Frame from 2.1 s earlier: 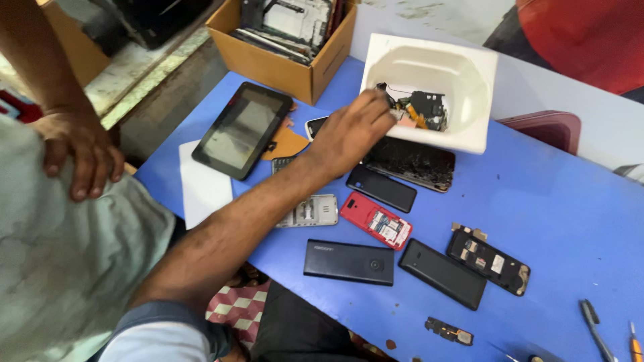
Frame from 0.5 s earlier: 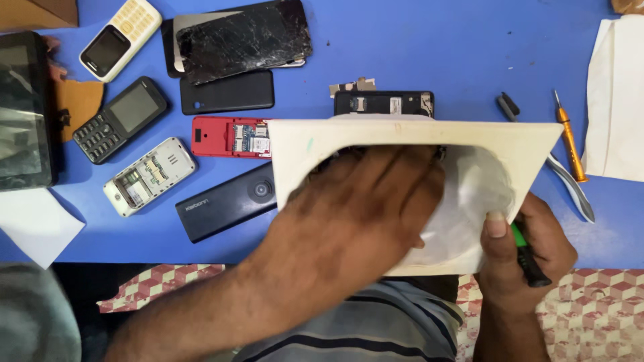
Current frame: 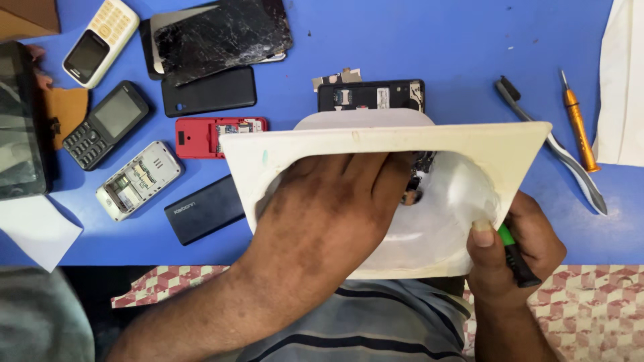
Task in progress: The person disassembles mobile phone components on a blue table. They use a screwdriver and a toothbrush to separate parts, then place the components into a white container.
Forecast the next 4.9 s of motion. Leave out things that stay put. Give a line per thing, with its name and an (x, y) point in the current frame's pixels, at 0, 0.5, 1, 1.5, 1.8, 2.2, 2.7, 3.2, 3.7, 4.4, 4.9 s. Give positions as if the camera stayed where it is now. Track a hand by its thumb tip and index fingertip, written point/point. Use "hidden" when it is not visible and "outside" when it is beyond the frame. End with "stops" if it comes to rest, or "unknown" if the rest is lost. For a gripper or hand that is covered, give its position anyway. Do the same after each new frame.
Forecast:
white plastic container: (402, 191) (407, 191) (404, 188) (407, 190) (404, 182) (395, 182) (398, 182) (444, 143) (448, 101) (469, 124) (495, 127)
green and black screwdriver: (515, 256) (516, 257) (519, 254) (521, 255) (524, 254) (519, 263) (520, 264) hidden hidden hidden (630, 255)
bundle of black phone parts with orange flex cable: hidden hidden hidden (429, 191) (425, 184) (373, 139) (337, 153) (249, 198) (285, 218) (293, 213) (291, 208)
left hand: (382, 199)/(390, 162) (377, 203)/(388, 184) (363, 201)/(362, 196) (376, 209)/(389, 185) (367, 216)/(380, 185) (345, 165)/(332, 135) (319, 196)/(309, 155) (233, 239)/(239, 212) (279, 239)/(268, 229) (287, 239)/(264, 196) (335, 277)/(347, 236)
right hand: (482, 225)/(488, 194) (482, 223)/(487, 193) (483, 223)/(486, 194) (488, 224)/(486, 194) (485, 214)/(488, 190) (476, 210)/(480, 187) (473, 208)/(479, 189) (490, 201)/(493, 180) (504, 207)/(507, 186) (532, 203)/(527, 185) (604, 196)/(581, 175)

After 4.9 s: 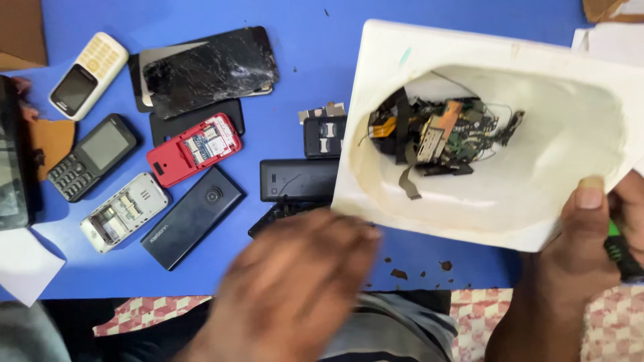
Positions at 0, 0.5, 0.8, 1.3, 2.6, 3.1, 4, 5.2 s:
white plastic container: (488, 136) (483, 151) (466, 164) (475, 173) (475, 173) (478, 171) (463, 180) (458, 171)
green and black screwdriver: (620, 251) (606, 249) (597, 250) (597, 254) hidden hidden (596, 256) (583, 250)
left hand: (350, 279)/(363, 237) (440, 156)/(458, 97) (449, 183)/(459, 169) (455, 240)/(459, 226) (481, 239)/(451, 184) (368, 191)/(330, 130) (382, 174)/(378, 155) (394, 196)/(382, 174)
right hand: (592, 196)/(569, 179) (577, 199)/(576, 169) (564, 196)/(569, 179) (573, 204)/(549, 192) (556, 206)/(544, 185) (547, 196)/(541, 177) (556, 205)/(549, 191) (551, 202)/(538, 187)

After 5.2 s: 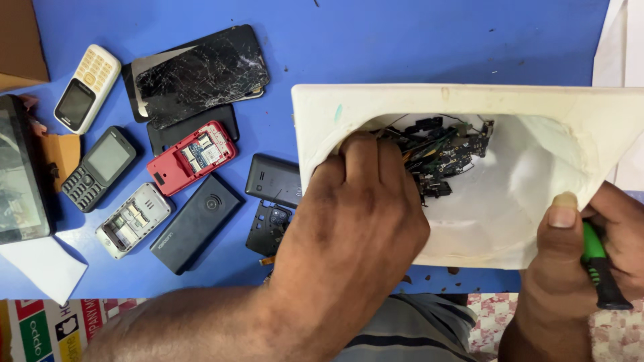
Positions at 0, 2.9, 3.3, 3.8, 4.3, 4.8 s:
white plastic container: (458, 173) (499, 123) (512, 118) (515, 115) (503, 127) (491, 139)
green and black screwdriver: (599, 265) hidden hidden outside hidden hidden
small dark phone components: hidden (327, 174) (324, 193) (320, 216) (298, 235) (307, 235)
left hand: (373, 211)/(360, 187) (329, 189)/(310, 193) (335, 183)/(326, 184) (348, 218)/(331, 213) (293, 210)/(307, 234) (288, 192)/(337, 209)
right hand: (560, 211)/(551, 189) (519, 210)/(585, 202) (534, 199)/(606, 194) (550, 204)/(622, 206) unknown

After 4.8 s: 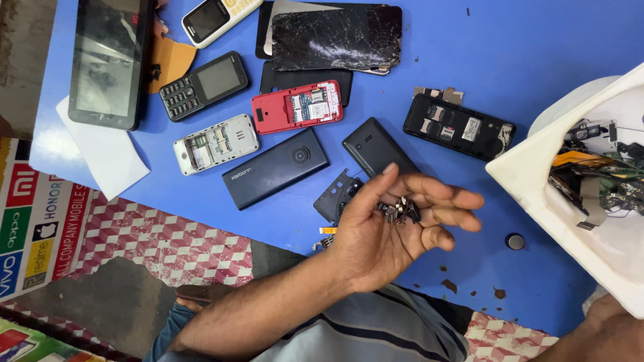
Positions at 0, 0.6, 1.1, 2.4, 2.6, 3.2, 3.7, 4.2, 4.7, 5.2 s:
white plastic container: (589, 181) (622, 177) (591, 206) (578, 198) (579, 198) (586, 196) (578, 201) (576, 194) (585, 194) (570, 196)
small dark phone components: (399, 210) hidden hidden hidden hidden hidden hidden hidden (530, 219) (494, 231)
narrow green circuit board: hidden hidden hidden hidden hidden (613, 167) (581, 188) (548, 202) (561, 245) (538, 253)
left hand: (391, 165)/(444, 194) (427, 189)/(432, 192) (508, 226)/(502, 213) (474, 196)/(479, 202) (478, 189)/(483, 197) (523, 195)/(529, 191) (537, 209)/(554, 189) (508, 213)/(508, 199) (565, 236)/(596, 219) (546, 216)/(574, 204)
right hand: (611, 262)/outside outside outside outside outside outside outside outside outside outside

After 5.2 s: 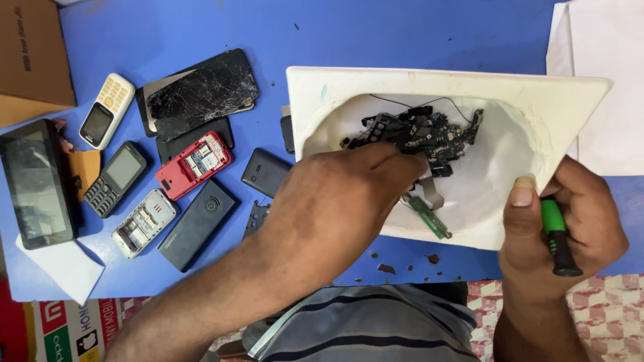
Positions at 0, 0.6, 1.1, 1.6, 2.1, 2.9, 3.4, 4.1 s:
white plastic container: (435, 154) (434, 155) (440, 148) (447, 141) (453, 134) (476, 123) (357, 157) (271, 134)
green and black screwdriver: (556, 236) (555, 235) (557, 241) (558, 247) (560, 254) (529, 240) (512, 233) (505, 236)
small dark phone components: (313, 233) (267, 266) (253, 255) hidden hidden (371, 231) stops
narrow green circuit board: (428, 216) (426, 217) (435, 212) (443, 208) (452, 203) (483, 200) (354, 229) (295, 213)
left hand: (393, 189)/(411, 169) (253, 195)/(276, 244) (194, 223)/(258, 216) (337, 282)/(324, 288) (374, 257)/(358, 256) (333, 273)/(298, 216) (290, 243)/(254, 220) (230, 215)/(200, 201)

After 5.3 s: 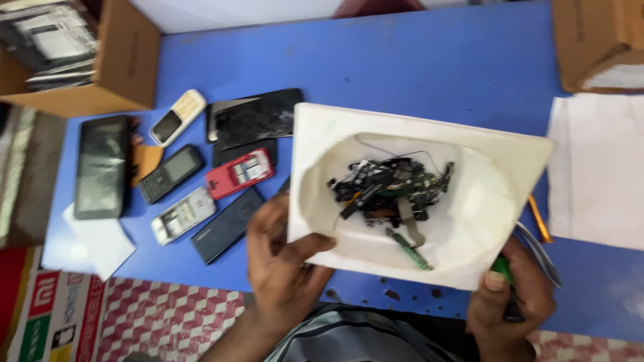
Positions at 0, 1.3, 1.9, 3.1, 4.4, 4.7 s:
white plastic container: (413, 191) (414, 202) (396, 196) (403, 206) (412, 207) (412, 208)
green and black screwdriver: (506, 287) (503, 281) (498, 275) (499, 284) (505, 291) (505, 291)
narrow green circuit board: (410, 249) (415, 238) (421, 239) (416, 246) stops
left hand: (342, 245)/(328, 237) (378, 257)/(384, 233) (367, 207)/(368, 191) (362, 227)/(363, 213) (357, 260)/(360, 246) (370, 279)/(366, 270)
right hand: (494, 270)/(495, 233) (472, 236)/(483, 242) (463, 235)/(480, 239) (469, 236)/(480, 247) (473, 241)/(485, 254) (472, 241)/(486, 254)

